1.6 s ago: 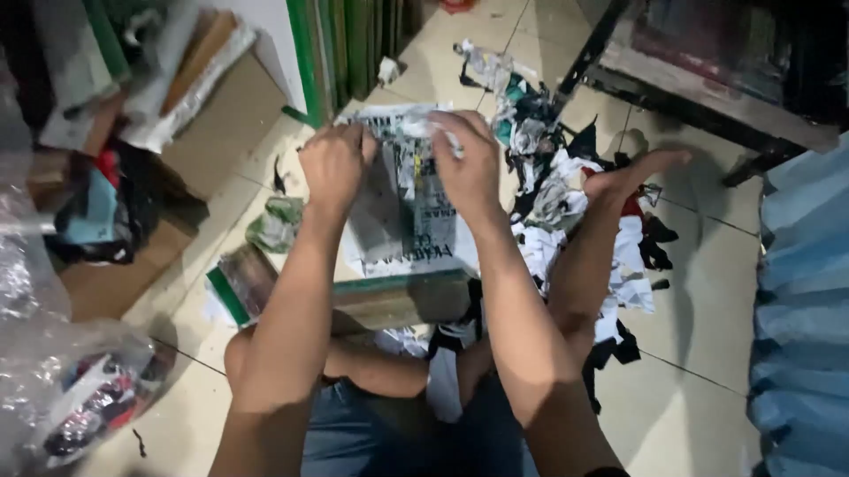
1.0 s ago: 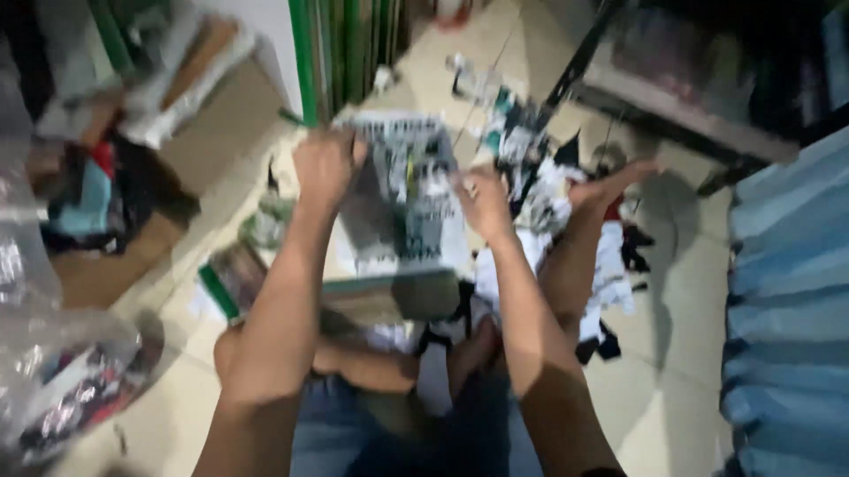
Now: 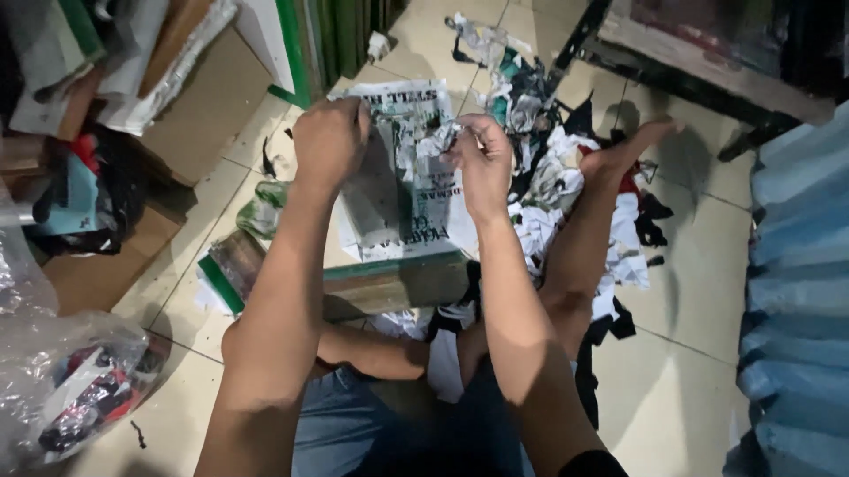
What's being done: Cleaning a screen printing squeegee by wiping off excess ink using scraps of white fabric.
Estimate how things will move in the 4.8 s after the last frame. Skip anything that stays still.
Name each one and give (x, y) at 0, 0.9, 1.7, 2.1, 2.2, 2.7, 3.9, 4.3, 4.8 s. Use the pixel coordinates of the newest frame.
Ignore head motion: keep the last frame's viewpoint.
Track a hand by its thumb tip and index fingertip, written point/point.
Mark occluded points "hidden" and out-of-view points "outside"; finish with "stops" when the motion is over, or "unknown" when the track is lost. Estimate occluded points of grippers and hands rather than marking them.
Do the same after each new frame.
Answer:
crumpled white fabric scrap: (436, 140) (406, 137) (403, 128) (402, 144) (399, 141) (400, 138) (400, 148) (406, 135) (403, 132)
left hand: (363, 110)/(358, 118) (383, 99)/(366, 114) (376, 97)/(366, 124) (376, 98)/(365, 116) (377, 102)/(364, 116) (375, 98)/(364, 115) (373, 103)/(365, 129) (376, 105)/(366, 127) (378, 109)/(366, 131)
right hand: (468, 132)/(456, 124) (409, 115)/(405, 110) (407, 135)/(402, 121) (401, 143)/(399, 138) (399, 140)/(398, 133) (400, 139)/(399, 135) (402, 154)/(403, 147) (413, 132)/(411, 124) (400, 136)/(403, 139)

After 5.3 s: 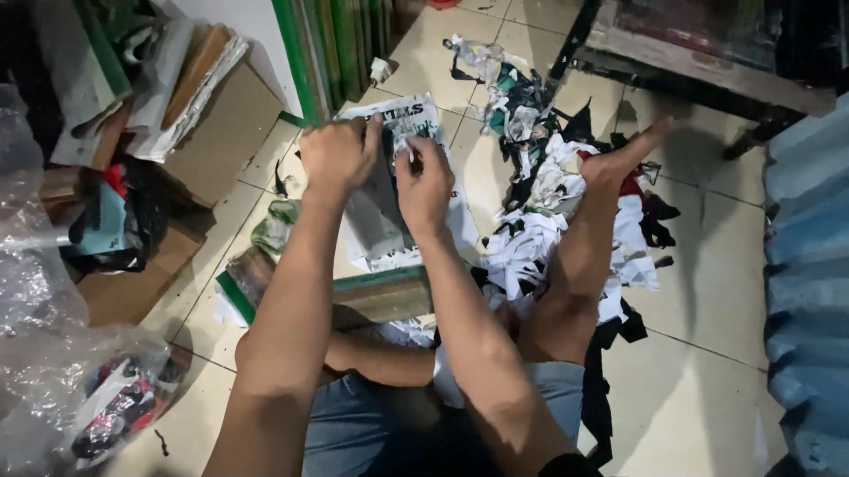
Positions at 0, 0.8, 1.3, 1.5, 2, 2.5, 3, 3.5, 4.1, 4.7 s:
crumpled white fabric scrap: (403, 148) (402, 151) (401, 153) (403, 156) (414, 168) (415, 168) (417, 162) (397, 141) (390, 128) (399, 138)
left hand: (375, 131)/(363, 141) (385, 134)/(366, 138) (389, 130)/(365, 148) (387, 125)/(362, 142) (377, 122)/(362, 142) (378, 126)/(356, 158) (378, 123)/(363, 141) (374, 127)/(370, 127) (377, 117)/(368, 129) (374, 112)/(364, 123)
right hand: (406, 146)/(409, 137) (408, 136)/(404, 138) (405, 142)/(405, 147) (406, 146)/(406, 154) (420, 166)/(416, 157) (421, 171)/(423, 152) (427, 165)/(426, 153) (398, 133)/(403, 123) (388, 133)/(388, 133) (395, 136)/(392, 139)

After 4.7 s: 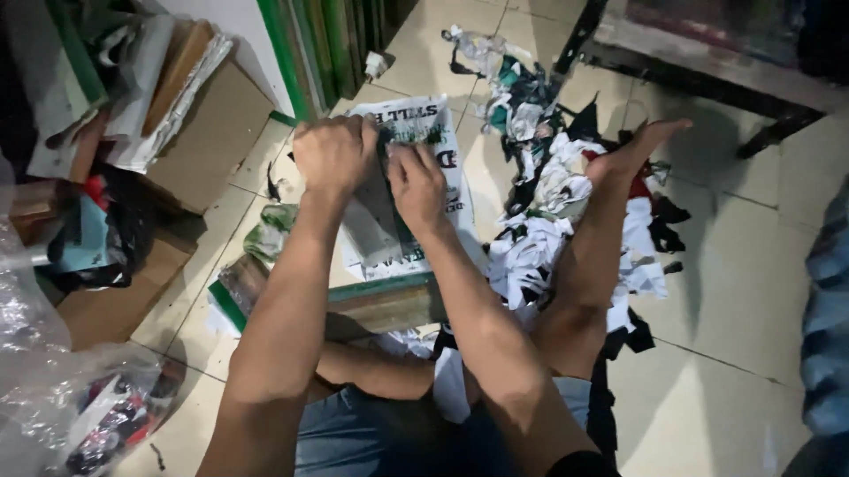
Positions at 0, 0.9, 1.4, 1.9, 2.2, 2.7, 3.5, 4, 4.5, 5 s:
crumpled white fabric scrap: (395, 150) (405, 174) (421, 176) (407, 169) (385, 144) (401, 159) (405, 164) (397, 169) (395, 162) (391, 162)
left hand: (369, 120)/(358, 129) (372, 129)/(358, 140) (368, 136)/(362, 140) (372, 125)/(366, 136) (377, 113)/(364, 133) (379, 115)/(369, 130) (378, 125)/(363, 138) (395, 148)/(369, 131) (375, 161)/(370, 135) (375, 155)/(370, 129)
right hand: (391, 147)/(389, 151) (405, 173)/(403, 169) (434, 168)/(433, 168) (410, 165)/(410, 154) (384, 142)/(380, 133) (413, 155)/(409, 140) (415, 160)/(417, 158) (406, 156)/(404, 153) (402, 153)/(400, 155) (402, 157)/(391, 147)

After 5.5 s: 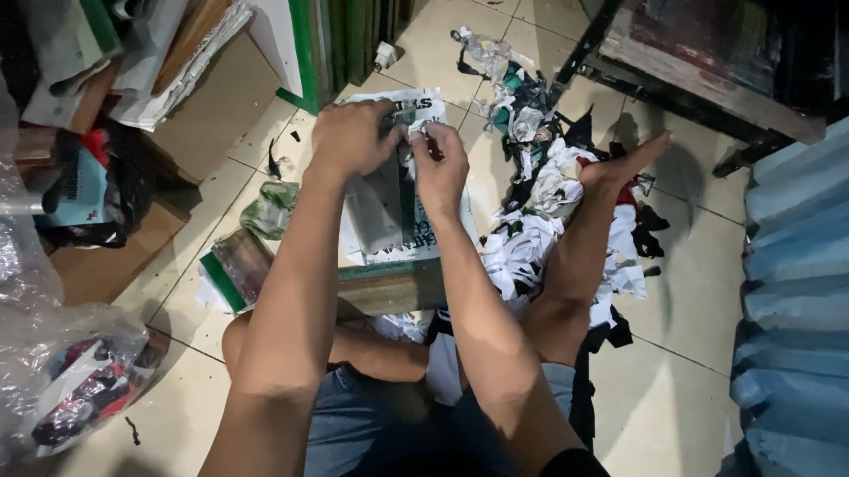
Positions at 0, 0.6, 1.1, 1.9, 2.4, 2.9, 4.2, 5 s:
long metal squeegee with dark green blade: (379, 184) (380, 189) (382, 186) (384, 182) (384, 182) (381, 185) (378, 186) (348, 195)
crumpled white fabric scrap: (417, 138) (417, 139) (444, 138) (408, 132) (409, 126) (415, 138) (436, 149) (380, 140)
left hand: (394, 134)/(392, 111) (400, 161)/(393, 124) (393, 155)/(389, 125) (393, 109)/(384, 104) (389, 98)/(370, 130) (385, 101)/(369, 130) (393, 106)/(380, 120) (360, 131)/(360, 143)
right hand: (418, 134)/(427, 126) (418, 126)/(424, 111) (452, 130)/(457, 120) (406, 138)/(409, 141) (410, 133)/(407, 129) (426, 129)/(425, 114) (449, 147)/(452, 140) (376, 138)/(372, 117)

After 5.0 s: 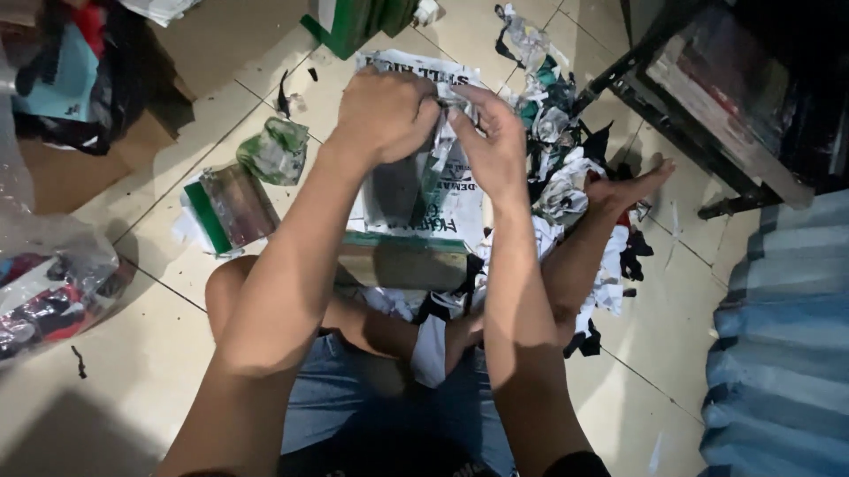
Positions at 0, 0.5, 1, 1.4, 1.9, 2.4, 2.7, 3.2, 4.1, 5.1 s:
long metal squeegee with dark green blade: (397, 166) (392, 166) (422, 164) (435, 158) (429, 177) (431, 185) (433, 188) (430, 186) (426, 172) (419, 173)
crumpled white fabric scrap: (454, 117) (452, 127) (475, 144) (479, 146) (479, 135) (482, 137) (485, 142) (480, 138) (501, 133) (484, 137)
left hand: (433, 100)/(420, 111) (447, 160)/(440, 92) (461, 148)/(457, 123) (467, 143)/(465, 131) (460, 144)/(453, 116) (468, 143)/(455, 113) (462, 152)/(461, 121) (463, 147)/(460, 123) (484, 135)/(473, 80) (480, 111)/(475, 104)
right hand: (450, 113)/(451, 89) (448, 124)/(453, 112) (474, 153)/(477, 120) (477, 151)/(480, 130) (476, 139)/(473, 113) (486, 139)/(484, 120) (487, 142)/(485, 117) (491, 140)/(484, 120) (511, 134)/(520, 131) (490, 128)/(496, 114)

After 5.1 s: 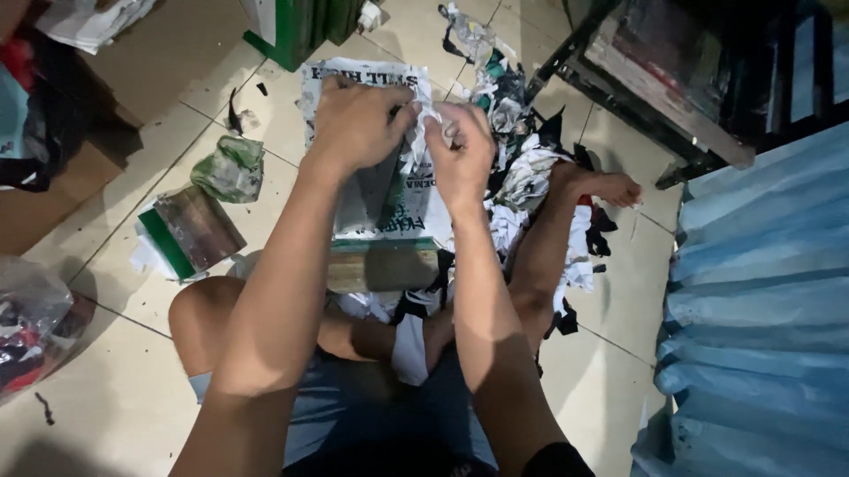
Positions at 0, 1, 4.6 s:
long metal squeegee with dark green blade: (367, 172) (383, 169) (394, 176)
crumpled white fabric scrap: (424, 130) (448, 99) hidden
left hand: (416, 104)/(414, 99) (398, 89)/(388, 109) (442, 144)/(417, 108)
right hand: (429, 121)/(432, 106) (501, 93)/(504, 86) (437, 230)/(436, 219)

